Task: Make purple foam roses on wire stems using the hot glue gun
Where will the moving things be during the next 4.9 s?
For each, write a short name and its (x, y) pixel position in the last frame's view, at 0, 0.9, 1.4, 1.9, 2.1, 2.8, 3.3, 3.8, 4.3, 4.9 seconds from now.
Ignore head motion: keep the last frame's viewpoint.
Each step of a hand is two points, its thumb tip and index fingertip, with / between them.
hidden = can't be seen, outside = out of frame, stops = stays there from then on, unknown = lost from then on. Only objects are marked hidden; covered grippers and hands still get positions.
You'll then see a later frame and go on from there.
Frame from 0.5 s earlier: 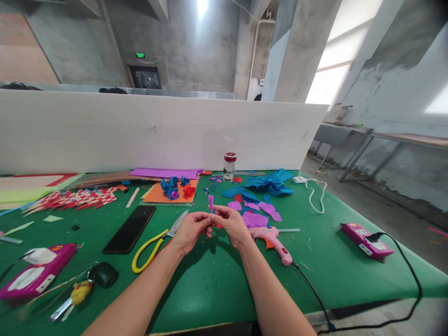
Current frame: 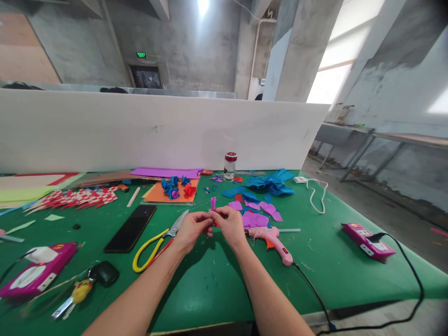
purple rose bud on wire stem: (213, 204) (211, 208) (211, 206) (210, 205) (211, 206) (205, 215) (205, 215) (205, 212) (210, 213) (205, 208)
left hand: (218, 220)/(217, 221) (217, 219)/(212, 224) (215, 219)/(214, 220) (214, 215)/(213, 218) (213, 217)/(212, 213) (200, 212)/(198, 212) (202, 213)/(201, 214) (199, 210)/(200, 212) (208, 218)/(205, 212) (208, 214)/(206, 212)
right hand: (211, 211)/(210, 214) (206, 214)/(215, 218) (204, 218)/(213, 213) (208, 214)/(211, 213) (211, 213)/(211, 213) (212, 215)/(207, 214) (213, 215)/(207, 214) (212, 215)/(207, 213) (209, 215)/(205, 213) (214, 210)/(213, 211)

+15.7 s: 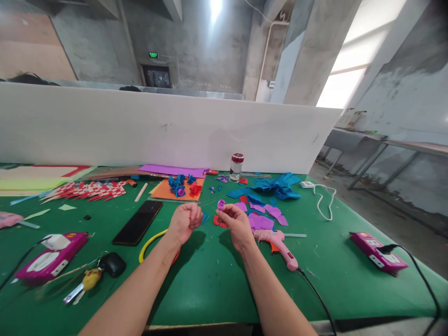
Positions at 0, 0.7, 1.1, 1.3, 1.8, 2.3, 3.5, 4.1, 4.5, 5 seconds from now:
purple rose bud on wire stem: (221, 205) (219, 209) (215, 205) (216, 205) (217, 206) (219, 207) (218, 212) (217, 215) stops
left hand: (200, 218)/(193, 219) (222, 218)/(220, 215) (217, 214)/(215, 212) (217, 215)/(215, 212) (217, 215)/(216, 212) (219, 216)/(219, 214) (213, 215)/(217, 214) (214, 217)/(218, 217) stops

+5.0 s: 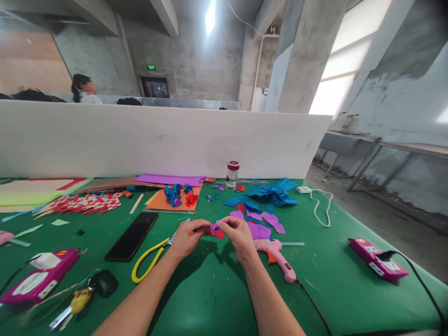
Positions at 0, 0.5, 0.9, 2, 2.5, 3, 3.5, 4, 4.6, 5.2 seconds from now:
purple rose bud on wire stem: (214, 229) (215, 230) (215, 231) (210, 221) (210, 221) (207, 222) (205, 223) (207, 224) (208, 224) (192, 210)
left hand: (210, 229)/(216, 229) (211, 231)/(217, 231) (211, 230)/(217, 230) (210, 227)/(211, 226) (212, 229)/(212, 229) (214, 228)/(211, 229) (212, 227)/(207, 227) (212, 227)/(209, 227) (214, 230)/(211, 230) (203, 217)/(200, 218)
right hand: (216, 221)/(217, 227) (216, 223)/(217, 228) (217, 222)/(218, 230) (219, 218)/(217, 221) (215, 221)/(215, 224) (219, 218)/(219, 221) (212, 221)/(207, 229) (217, 221)/(215, 226) (208, 231)/(209, 220) (220, 217)/(218, 227)

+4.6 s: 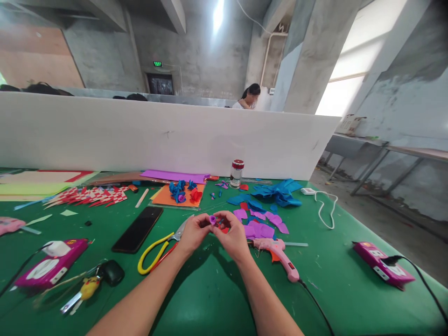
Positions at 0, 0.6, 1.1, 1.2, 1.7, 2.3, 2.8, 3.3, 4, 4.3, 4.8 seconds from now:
purple rose bud on wire stem: (213, 220) (198, 206) (197, 204) (198, 203) (207, 206) (188, 217) (198, 211) (200, 214) (211, 220) (221, 229) (226, 232)
purple foam petal: hidden hidden hidden hidden hidden (238, 212) (223, 220) (228, 229) (227, 245) (224, 250) (228, 254)
left hand: (219, 226)/(216, 226) (208, 213)/(204, 214) (207, 211)/(202, 212) (207, 212)/(202, 212) (212, 217)/(207, 214) (214, 220)/(215, 217) (219, 223)/(219, 216) (220, 225)/(219, 230) (227, 240)/(223, 240) (224, 244)/(221, 247) (229, 248)/(226, 249)
right hand: (213, 226)/(214, 216) (225, 213)/(223, 224) (211, 235)/(212, 244) (209, 242)/(208, 255) (233, 235)/(237, 242) (238, 216)/(240, 217) (228, 218)/(231, 220) (229, 232)/(234, 232) (283, 247)/(282, 255) (285, 262)/(290, 269) (284, 268)/(282, 258)

